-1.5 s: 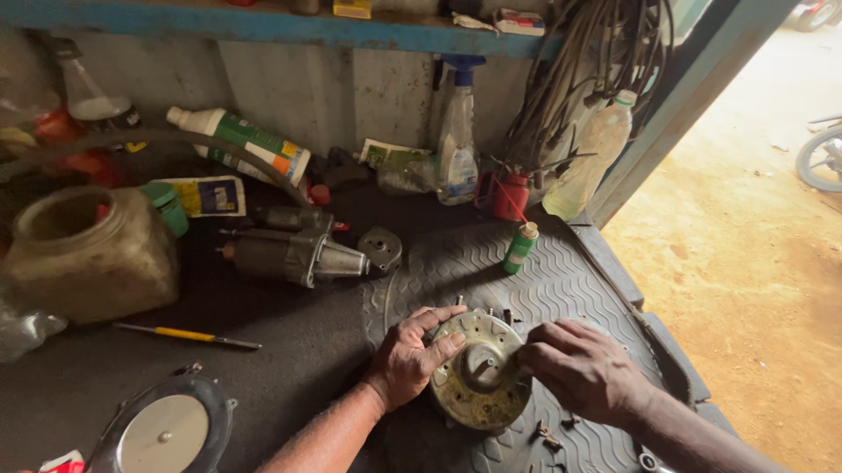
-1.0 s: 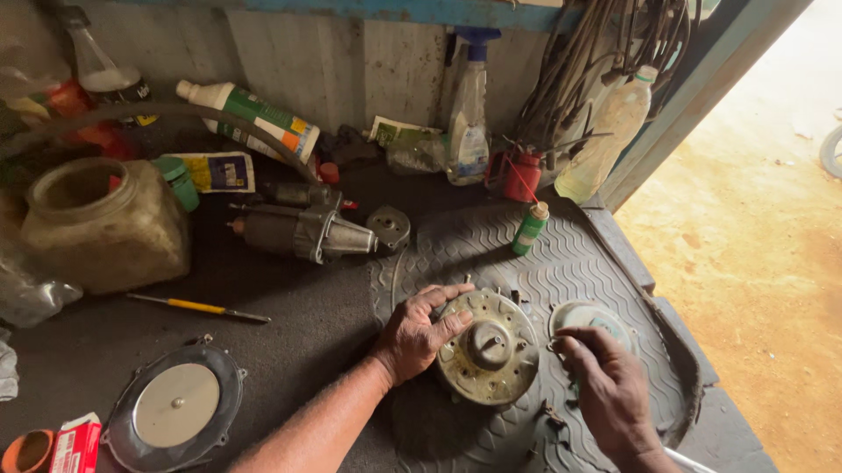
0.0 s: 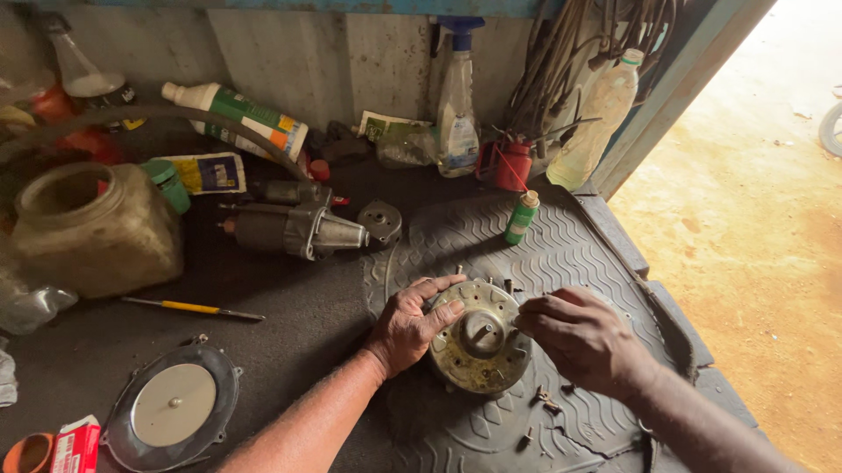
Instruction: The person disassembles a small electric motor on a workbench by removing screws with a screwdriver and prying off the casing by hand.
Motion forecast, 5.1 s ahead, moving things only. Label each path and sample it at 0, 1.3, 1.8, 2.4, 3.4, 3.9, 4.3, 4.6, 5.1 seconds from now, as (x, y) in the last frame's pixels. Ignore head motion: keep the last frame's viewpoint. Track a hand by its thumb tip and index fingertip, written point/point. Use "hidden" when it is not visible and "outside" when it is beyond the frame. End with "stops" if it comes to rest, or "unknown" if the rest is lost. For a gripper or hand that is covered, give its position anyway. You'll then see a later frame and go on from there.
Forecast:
round metal motor housing: (479, 338) (474, 335) (476, 338) (481, 342) (486, 338) (476, 344) (462, 351) (507, 354) (504, 327)
green-handled screwdriver: hidden (574, 330) (562, 333) (549, 345) (557, 359) (537, 358) (497, 422) (536, 445) (526, 380)
left hand: (460, 307)/(465, 282) (454, 303)/(459, 279) (465, 301)/(467, 276) (474, 292)/(457, 281) (470, 287)/(461, 283) (460, 292)/(445, 282) (480, 291)/(470, 288) (548, 299)/(529, 298) (538, 267)/(525, 270)
right hand: (540, 333)/(520, 321) (561, 342)/(557, 313) (561, 338)/(565, 332) (548, 345)/(564, 360) (540, 352)/(553, 363) (531, 353)/(552, 358) (499, 383)/(487, 404) (547, 384)/(526, 396) (540, 347)/(526, 366)

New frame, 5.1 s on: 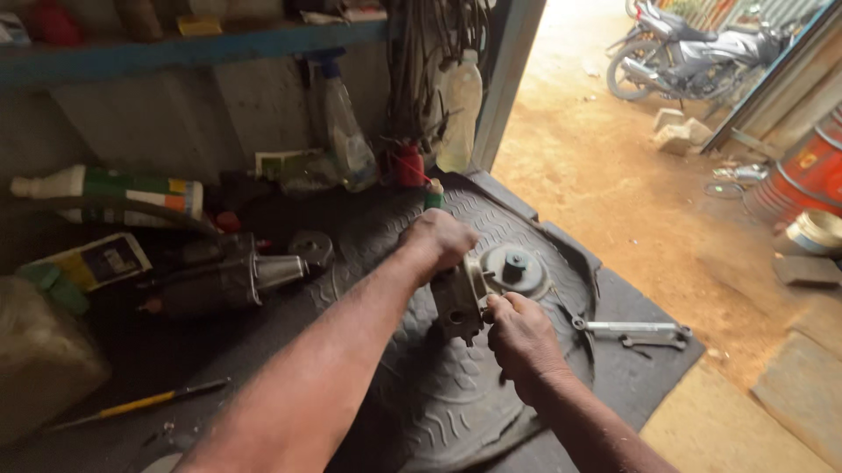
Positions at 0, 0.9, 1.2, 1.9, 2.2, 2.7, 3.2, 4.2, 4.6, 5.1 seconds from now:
round metal motor housing: (460, 297) (453, 280) (465, 290) (444, 282) (445, 288) (445, 308) (446, 289) (447, 290) (452, 281) (478, 330)
left hand: (470, 237)/(459, 244) (455, 220)/(435, 221) (472, 245)/(442, 218) (438, 233)/(436, 227) (443, 236)/(438, 221) (441, 253)/(432, 253) (448, 238)/(444, 228) (448, 235)/(446, 225) (451, 234)/(447, 230) (478, 261)/(469, 234)
right hand: (496, 298)/(490, 318) (489, 278)/(497, 287) (479, 284)/(486, 283) (471, 282)/(483, 294) (470, 296)/(479, 304) (475, 320)/(475, 304) (477, 316)/(475, 301) (470, 275)/(474, 292) (474, 278)/(474, 291) (498, 315)/(492, 328)

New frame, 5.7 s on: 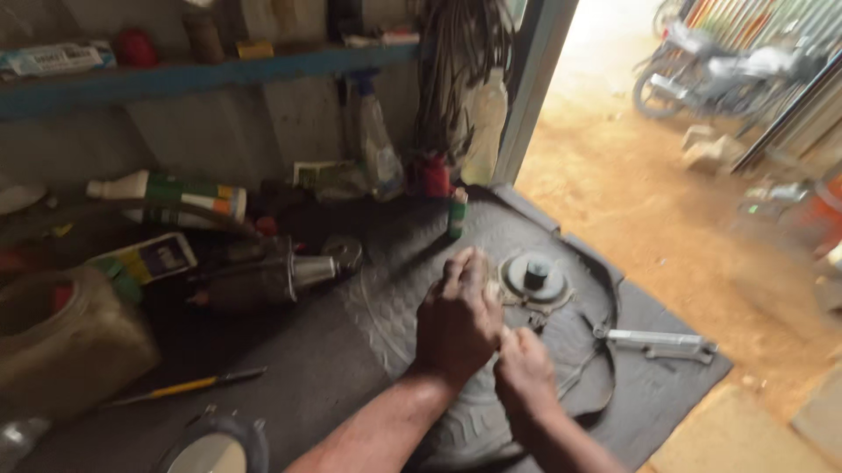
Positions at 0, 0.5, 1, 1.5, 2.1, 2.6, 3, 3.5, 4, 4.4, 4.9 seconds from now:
round metal motor housing: (492, 300) (473, 290) (434, 293) (438, 337) (438, 322) stops
green-handled screwdriver: hidden hidden (547, 376) (541, 376) (469, 432) (460, 430) (532, 426) hidden hidden hidden hidden
thin metal screwdriver shaft: hidden hidden hidden hidden hidden (439, 395) (379, 319) (408, 285) (431, 277) (432, 281) (428, 273)
left hand: (492, 291)/(484, 253) (480, 231)/(479, 227) (398, 271)/(406, 251) (418, 345)/(391, 307) (461, 431)/(465, 402) (436, 394)/(433, 389) (388, 277)/(388, 275) (398, 257)/(401, 250) (433, 246)/(437, 243) (435, 248)/(439, 247) (431, 259)/(436, 239)
right hand: (515, 329)/(510, 342) (494, 292)/(494, 294) (556, 371)/(552, 369) (550, 341)/(541, 342) (485, 412)/(472, 412) (472, 411)/(450, 418) (512, 406)/(518, 388) (501, 410)/(505, 393) stops

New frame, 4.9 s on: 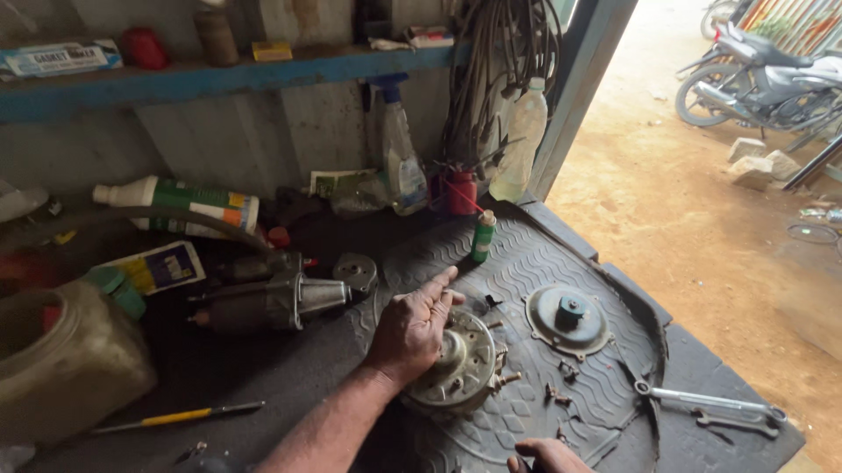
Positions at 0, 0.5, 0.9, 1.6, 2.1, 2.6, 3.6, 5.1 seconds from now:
round metal motor housing: (454, 359) (454, 359) (500, 411) (490, 401) (500, 399) (494, 399) (488, 401) (485, 371)
green-handled screwdriver: hidden (537, 465) (537, 466) (563, 454) (534, 327) (515, 320) (493, 291) (462, 302)
thin metal screwdriver shaft: (445, 309) (469, 328) (488, 343) (478, 338) (486, 328) (480, 331) hidden hidden
left hand: (449, 295)/(456, 270) (459, 311)/(460, 317) (495, 346)/(486, 345) (485, 342)/(479, 343) (487, 342)/(482, 337) (480, 340)/(478, 348) (485, 358)/(457, 324) (496, 350)/(461, 319)
right hand: (512, 450)/(523, 438) (511, 446)/(525, 429) (532, 447)/(549, 424) (553, 454)/(577, 427) (554, 340)/(555, 320) (542, 314)/(548, 291) (469, 271)/(488, 264) (452, 290)/(448, 276)

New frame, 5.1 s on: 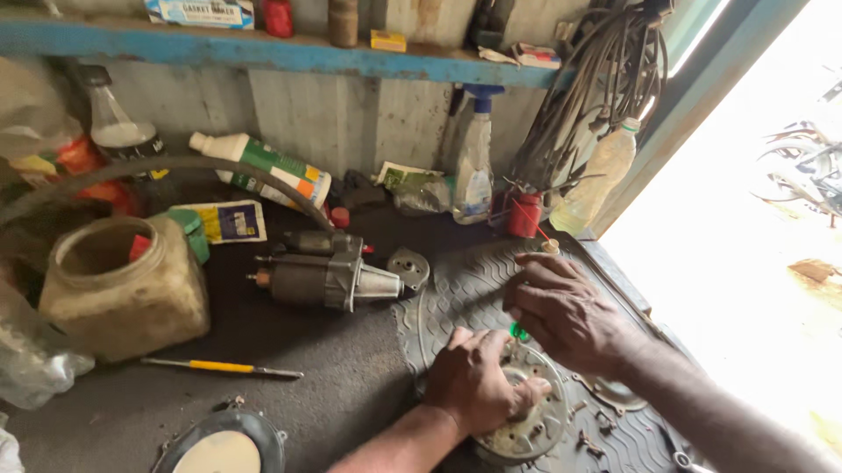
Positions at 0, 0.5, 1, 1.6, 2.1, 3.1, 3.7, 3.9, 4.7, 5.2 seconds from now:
round metal motor housing: (520, 405) (515, 402) (518, 385) (519, 399) (526, 393) (555, 404) (577, 425) (608, 425) (624, 427) (540, 422)
green-handled screwdriver: (521, 331) (517, 337) (572, 364) outside outside outside outside outside outside outside
left hand: (542, 387)/(506, 346) (532, 372)/(498, 339) (536, 367)/(492, 328) (551, 376)/(499, 333) (557, 376)/(506, 332) (576, 472)/(532, 329) (525, 387)/(495, 360) (569, 384)/(527, 353) (614, 392)/(548, 354) (527, 454)/(466, 387)
right hand: (513, 317)/(512, 302) (515, 344)/(538, 334) (554, 361)/(557, 354) outside outside/(625, 458) outside/(610, 461) outside/(602, 458) outside/(603, 457) outside/(616, 463) outside/(622, 465)

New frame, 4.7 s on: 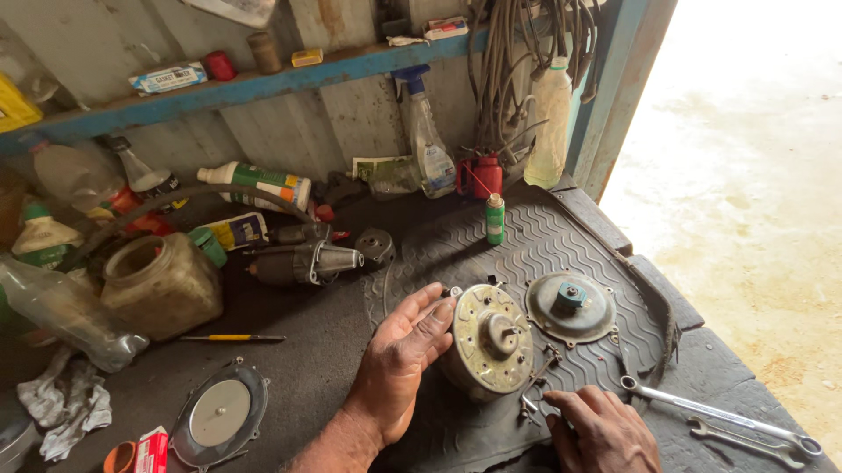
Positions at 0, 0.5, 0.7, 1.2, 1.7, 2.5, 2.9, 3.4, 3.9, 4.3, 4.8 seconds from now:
round metal motor housing: (487, 342) (456, 354) (457, 356) (462, 353) (462, 352) (464, 354) (444, 342) (432, 348) stops
green-handled screwdriver: (554, 415) (553, 420) (555, 421) (552, 419) (546, 416) (573, 415) (572, 411) (572, 419) (568, 417) stops
left hand: (441, 306)/(440, 291) (425, 376)/(399, 332) (452, 416)/(402, 330) (465, 416)/(404, 332) (457, 405)/(406, 331) (499, 295)/(491, 305) (404, 298)/(413, 294) (378, 328)/(390, 310) (380, 327)/(394, 307) stops
right hand: (545, 420)/(546, 390) (546, 418)/(546, 390) (548, 423)/(549, 392) (544, 421)/(545, 387) (542, 420)/(549, 383) (551, 403)/(571, 379) (555, 402)/(575, 380) (552, 400)/(576, 382) (553, 399)/(571, 385) (555, 401)/(567, 389) (565, 409)/(573, 387)

